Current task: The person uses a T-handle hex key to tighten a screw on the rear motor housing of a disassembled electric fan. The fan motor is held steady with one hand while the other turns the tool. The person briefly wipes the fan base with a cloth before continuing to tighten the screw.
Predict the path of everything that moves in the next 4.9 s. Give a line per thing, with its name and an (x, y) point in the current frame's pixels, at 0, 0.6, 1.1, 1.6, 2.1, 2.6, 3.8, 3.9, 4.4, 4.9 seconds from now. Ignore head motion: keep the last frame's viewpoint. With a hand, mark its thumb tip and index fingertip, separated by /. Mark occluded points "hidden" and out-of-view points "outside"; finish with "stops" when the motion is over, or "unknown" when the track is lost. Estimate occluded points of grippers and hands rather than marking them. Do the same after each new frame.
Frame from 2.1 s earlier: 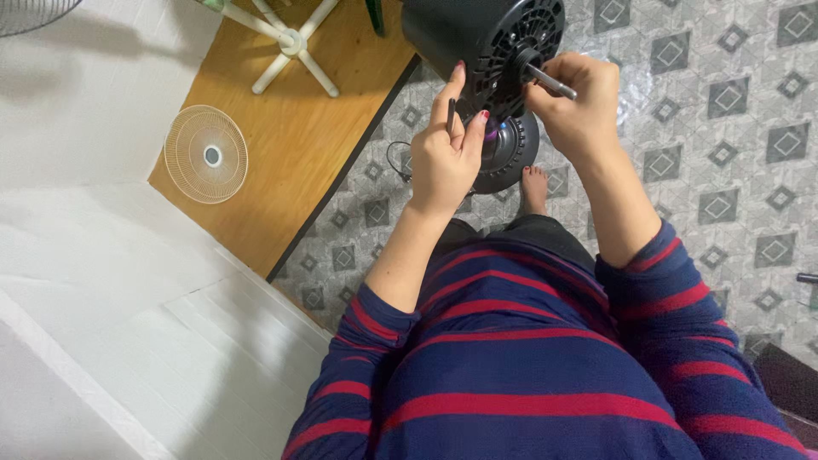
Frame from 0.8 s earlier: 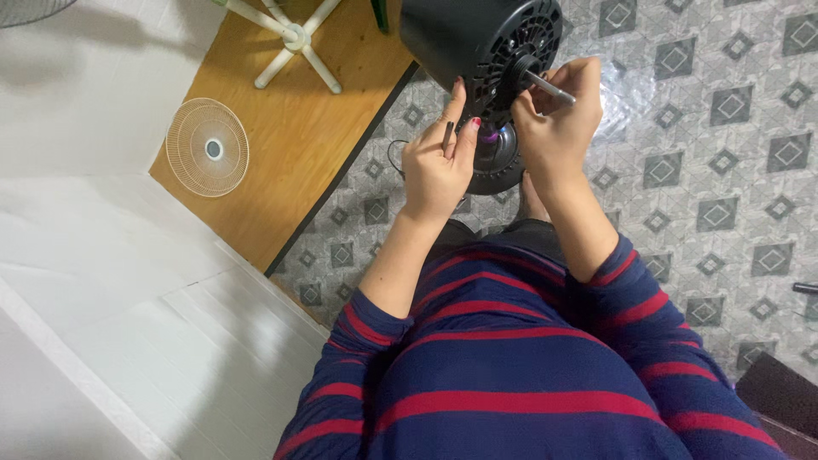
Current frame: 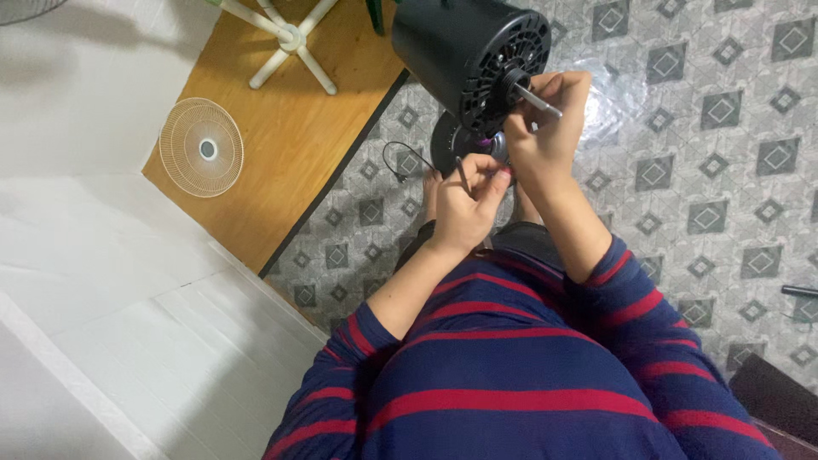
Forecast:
black T-handle wrench: (465, 183) (454, 175) (452, 177) (455, 173) (462, 166) (466, 168) (585, 160) (584, 157) (610, 169) (627, 168)
small silver screw: hidden hidden hidden hidden hidden hidden (496, 85) (496, 86) (496, 97) (505, 111)
left hand: (505, 174)/(501, 173) (490, 165)/(490, 163) (487, 166)/(488, 166) (490, 165)/(491, 164) (493, 163)/(495, 158) (500, 161)/(503, 135) (479, 99)/(494, 94) (481, 98)/(492, 95) (483, 103)/(494, 105) (501, 122)/(506, 123)
right hand: (518, 110)/(547, 96) (515, 95)/(544, 86) (516, 102)/(544, 89) (515, 106)/(540, 100) (509, 107)/(541, 93) (511, 114)/(533, 105) (577, 159)/(577, 155) (577, 156)/(577, 152) (608, 167)/(609, 164) (630, 165)/(635, 160)

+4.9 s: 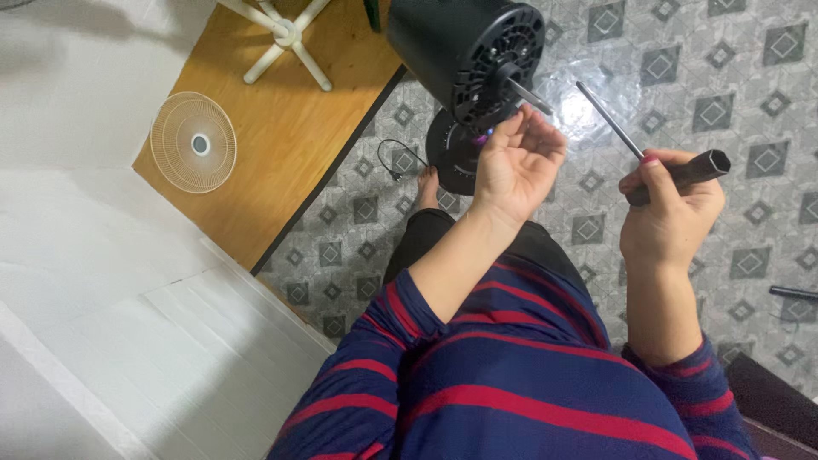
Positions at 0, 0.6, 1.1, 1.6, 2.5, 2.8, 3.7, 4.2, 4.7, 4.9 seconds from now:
black T-handle wrench: (645, 162) (593, 206) (722, 227) (731, 228) (707, 241) (690, 240) (677, 208) (673, 203) (670, 204) (675, 209)
small silver screw: (521, 106) hidden hidden hidden hidden hidden hidden hidden outside outside
left hand: (517, 117)/(522, 118) (613, 154)/(625, 161) (711, 249)/(720, 239) (716, 264)/(717, 254) (697, 273)/(697, 270) (682, 272)/(679, 268) (670, 240)/(663, 237) (659, 237)/(652, 233) (658, 237)/(652, 234) (664, 239)/(660, 238)
right hand: (649, 159)/(654, 154) (586, 220)/(598, 206) (679, 212)/(670, 205) (677, 303)/(671, 300) (595, 367)/(602, 377) (641, 317)/(651, 324) (636, 399)/(639, 412) (660, 372)/(669, 369) (635, 375)/(656, 381) (642, 366)/(648, 380)

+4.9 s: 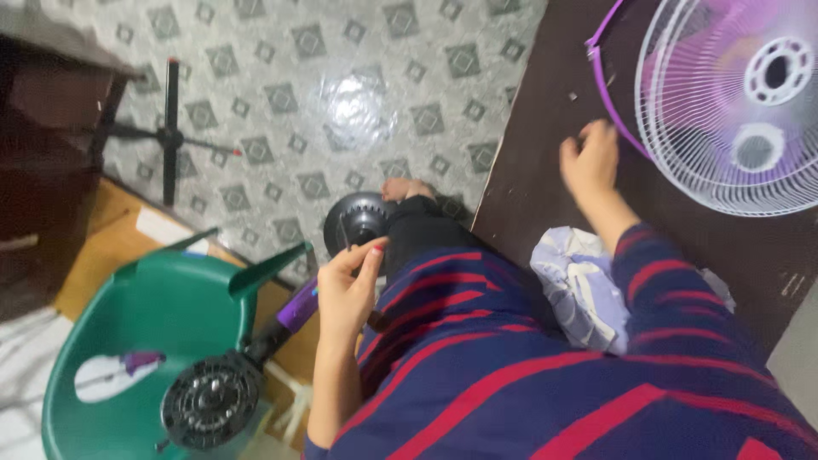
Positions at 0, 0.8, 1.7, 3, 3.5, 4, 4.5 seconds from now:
black T-handle wrench: (349, 245) hidden (303, 250) (311, 265) (319, 258) (312, 261) (308, 254)
black and purple stand fan without blades: (213, 400) (213, 400) (213, 400) (241, 364) (248, 356) (248, 347) (251, 346)
left hand: (375, 249)/(379, 241) (376, 216)/(371, 193) (242, 394)/(195, 411) (240, 343)/(232, 336) (247, 334)/(241, 326) (252, 329)/(247, 320) (253, 327)/(248, 320)
right hand: (563, 140)/(580, 132) (556, 212)/(544, 198) (299, 265)/(290, 255) (305, 273)/(307, 269) (311, 263)/(317, 268) (307, 267)/(317, 270) (312, 261)/(312, 259)

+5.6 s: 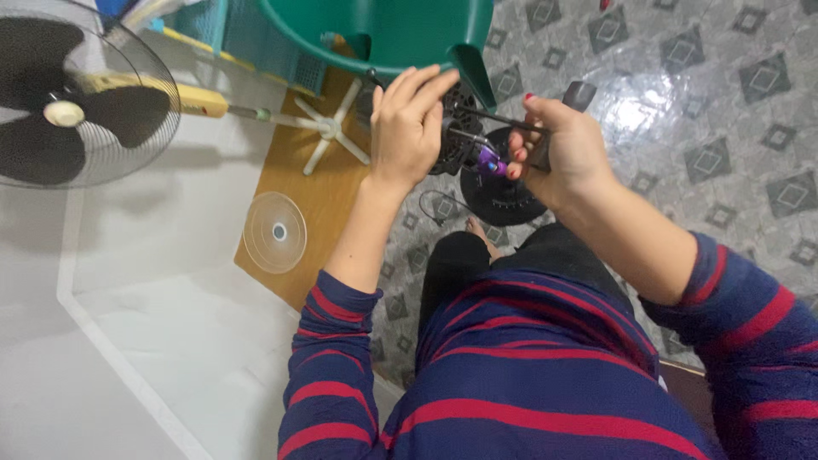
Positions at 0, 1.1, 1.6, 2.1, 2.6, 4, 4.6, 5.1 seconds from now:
black T-handle wrench: (530, 126) (529, 109) (539, 131) (528, 127) (531, 122) (526, 116) (512, 110) (535, 114)
left hand: (438, 103)/(450, 77) (470, 122)/(476, 104) (481, 126)/(479, 112) (482, 128)/(482, 116) (433, 87)/(444, 37) (438, 87)/(446, 52) (479, 122)/(488, 108) (483, 125)/(484, 113)
right hand: (533, 97)/(531, 116) (546, 123)/(561, 74) (565, 123)/(553, 80) (552, 142)/(555, 104) (536, 141)/(552, 117) (541, 132)/(547, 70) (530, 141)/(520, 122) (555, 125)/(560, 91)

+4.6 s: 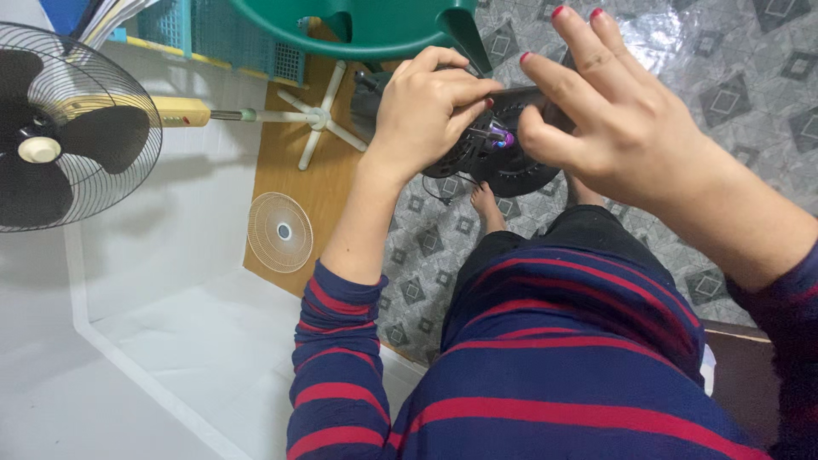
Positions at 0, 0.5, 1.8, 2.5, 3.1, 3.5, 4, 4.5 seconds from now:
black T-handle wrench: (530, 97) (558, 98) (518, 127) (538, 106) (545, 101) (545, 103) stops
left hand: (488, 105)/(497, 87) (492, 107)/(492, 93) (465, 119)/(485, 52) (389, 109)/(412, 67) (388, 118)/(410, 76) stops
right hand: (552, 132)/(541, 112) (583, 111)/(588, 67) (561, 140)/(554, 104) (553, 125)/(560, 83) (581, 137)/(563, 91) (571, 120)/(597, 64) (594, 125)/(557, 92) (580, 116)/(566, 90)

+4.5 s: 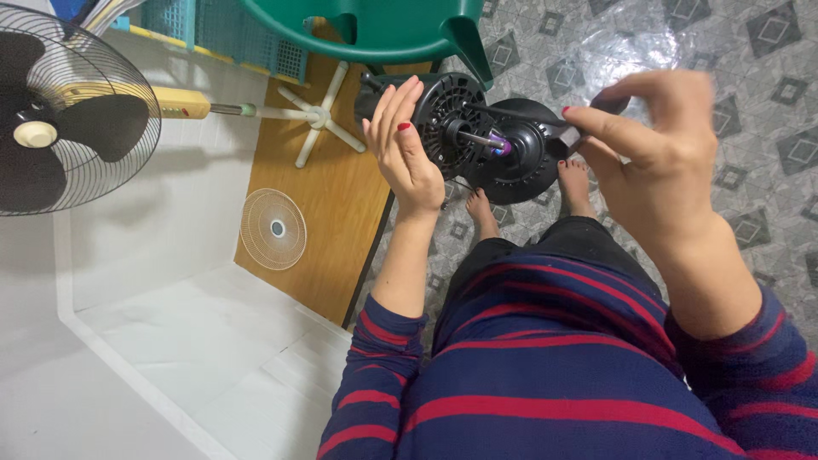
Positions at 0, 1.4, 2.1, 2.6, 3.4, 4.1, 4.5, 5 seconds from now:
black T-handle wrench: (560, 125) (559, 110) (562, 115) (558, 112) (568, 92) (549, 87) (569, 79) (565, 73)
black and purple stand fan without blades: (438, 123) (437, 124) (437, 123) (439, 116) (438, 100) (421, 107) (431, 92) (438, 89)
left hand: (403, 124)/(422, 86) (403, 129)/(423, 91) (404, 128)/(422, 90) (405, 118)/(424, 80) (411, 87)/(418, 49) (392, 96)/(399, 60) (397, 88)/(408, 47) (408, 84)/(417, 42)
right hand: (587, 136)/(577, 112) (581, 128)/(580, 105) (607, 140)/(583, 107) (582, 127)/(592, 97) (597, 100)/(592, 84) (592, 106)/(575, 78) (587, 94)/(605, 44) (597, 94)/(598, 61)

